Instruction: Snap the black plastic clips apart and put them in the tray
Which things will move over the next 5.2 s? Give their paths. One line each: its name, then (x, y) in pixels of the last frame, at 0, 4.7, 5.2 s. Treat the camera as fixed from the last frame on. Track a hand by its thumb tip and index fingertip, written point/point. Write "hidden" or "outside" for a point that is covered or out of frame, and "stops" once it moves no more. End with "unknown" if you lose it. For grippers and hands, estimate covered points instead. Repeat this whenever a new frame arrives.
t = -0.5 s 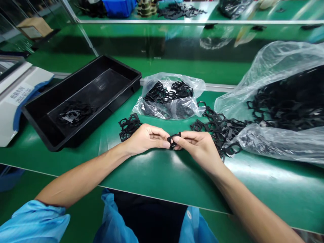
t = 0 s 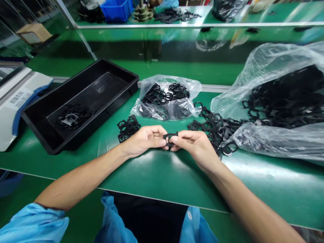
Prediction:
right hand: (171, 138)/(174, 146) (167, 150)/(168, 143) (169, 148)/(168, 146)

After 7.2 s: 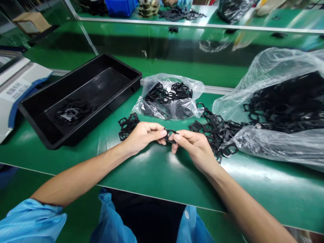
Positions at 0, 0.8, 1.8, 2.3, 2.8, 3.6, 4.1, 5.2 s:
left hand: (170, 131)/(166, 136) (170, 130)/(167, 135) (169, 132)/(167, 140) (170, 135)/(168, 140) (171, 135)/(168, 134) (171, 136)/(167, 130) (168, 136)/(170, 135) (169, 131)/(168, 129)
right hand: (173, 133)/(169, 141) (174, 133)/(167, 137) (170, 136)/(170, 148) (169, 138)/(169, 146) (170, 136)/(172, 141) (170, 140)/(169, 138) (170, 138)/(170, 138) (174, 133)/(176, 133)

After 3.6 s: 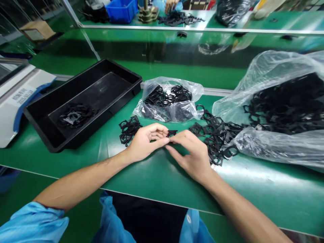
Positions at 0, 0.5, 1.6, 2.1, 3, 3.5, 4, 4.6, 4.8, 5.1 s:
black plastic clip: (172, 134) (170, 141) (172, 136) (171, 139) (145, 112) (98, 98) stops
black plastic clip: hidden hidden hidden hidden hidden (141, 139) (165, 134) (170, 143) (174, 152) (173, 148)
black plastic clip frame: hidden hidden hidden hidden hidden hidden (200, 134) (191, 139) (180, 143) (176, 140)
left hand: (171, 139)/(167, 132) (168, 138)/(170, 137) (169, 133)/(168, 132) (169, 132)/(168, 134) (132, 114)/(138, 109) (132, 137)/(135, 134) (164, 134)/(166, 133) (171, 141)/(175, 143) (174, 147)/(178, 149) (174, 144)/(176, 146)
right hand: (170, 142)/(169, 140) (171, 140)/(171, 141) (174, 136)/(176, 136) (176, 137)/(173, 133) (173, 135)/(176, 133) (209, 121)/(202, 119) (202, 133)/(202, 133) (188, 125)/(193, 133) (176, 129)/(182, 135) (175, 129)/(181, 134)

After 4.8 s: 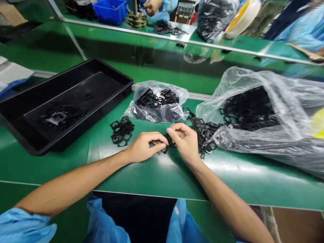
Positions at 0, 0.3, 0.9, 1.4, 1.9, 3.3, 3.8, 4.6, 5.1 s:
black plastic clip: (164, 148) (163, 145) (163, 137) (162, 135) (160, 136) (163, 143) (162, 143) (163, 137) (163, 135)
black plastic clip frame: (170, 139) (166, 137) (164, 135) (163, 134) (161, 135) (163, 143) (163, 142) (164, 137) (164, 135)
left hand: (164, 144)/(167, 145) (164, 141)/(166, 142) (160, 133)/(163, 134) (158, 131)/(159, 131) (157, 130)/(157, 131) unknown
right hand: (166, 127)/(170, 133) (165, 127)/(170, 132) (164, 130)/(167, 134) (162, 132)/(167, 136) (161, 134)/(165, 137) (161, 145)/(166, 148) (164, 138)/(167, 142) (166, 138)/(166, 139) (166, 135)/(166, 137)

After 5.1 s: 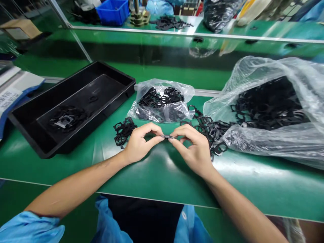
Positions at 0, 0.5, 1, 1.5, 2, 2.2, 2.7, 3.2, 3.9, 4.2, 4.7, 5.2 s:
black plastic clip: (167, 137) (166, 136) (167, 136) (168, 136) (167, 137) (169, 135) (168, 140) (168, 140) (165, 143) (165, 144) (164, 141) (165, 136)
black plastic clip frame: (168, 137) (167, 136) (168, 136) (169, 136) (168, 137) (170, 135) (169, 140) (169, 140) (166, 143) (166, 144) (164, 141) (166, 136)
left hand: (165, 136)/(161, 135) (167, 135)/(161, 133) (166, 134)/(164, 134) (165, 134)/(165, 133) (165, 136)/(165, 137) (166, 135)/(164, 132) (166, 139)/(163, 136) (167, 140)/(162, 135) (165, 146)/(160, 139) (167, 149)/(162, 139) (166, 143)/(159, 137) (167, 136)/(161, 133)
right hand: (169, 137)/(170, 139) (165, 136)/(170, 135) (167, 136)/(169, 136) (168, 136)/(173, 138) (167, 136)/(171, 139) (169, 134)/(174, 135) (169, 137)/(172, 141) (168, 137)/(170, 141) (162, 149)/(166, 139) (167, 146)/(166, 145) (166, 142)/(164, 140) (166, 137)/(168, 134)

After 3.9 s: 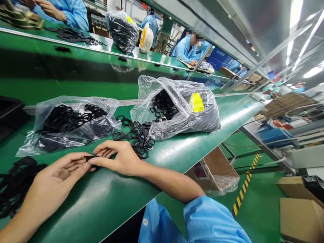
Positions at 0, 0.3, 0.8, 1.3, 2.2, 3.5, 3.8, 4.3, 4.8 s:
black plastic clip: (91, 159) (91, 159) (88, 157) (86, 152) (85, 152) (83, 149) (83, 151) (85, 153) (86, 157)
black plastic clip frame: (92, 159) (92, 159) (89, 157) (87, 151) (86, 151) (85, 149) (84, 151) (86, 153) (87, 157)
left hand: (92, 161)/(87, 156) (94, 163)/(88, 156) (90, 158)/(83, 155) (87, 151)/(83, 150) (88, 154)/(85, 150) (81, 151)/(80, 145) (78, 149)/(82, 148) (84, 155)/(85, 156) (89, 157)/(88, 160)
right hand: (83, 168)/(89, 154) (94, 160)/(92, 160) (89, 157)/(88, 156) (82, 153)/(89, 148) (85, 151)/(86, 148) (82, 148)/(85, 156) (80, 149)/(87, 156) (82, 150)/(93, 160) (81, 153)/(91, 162)

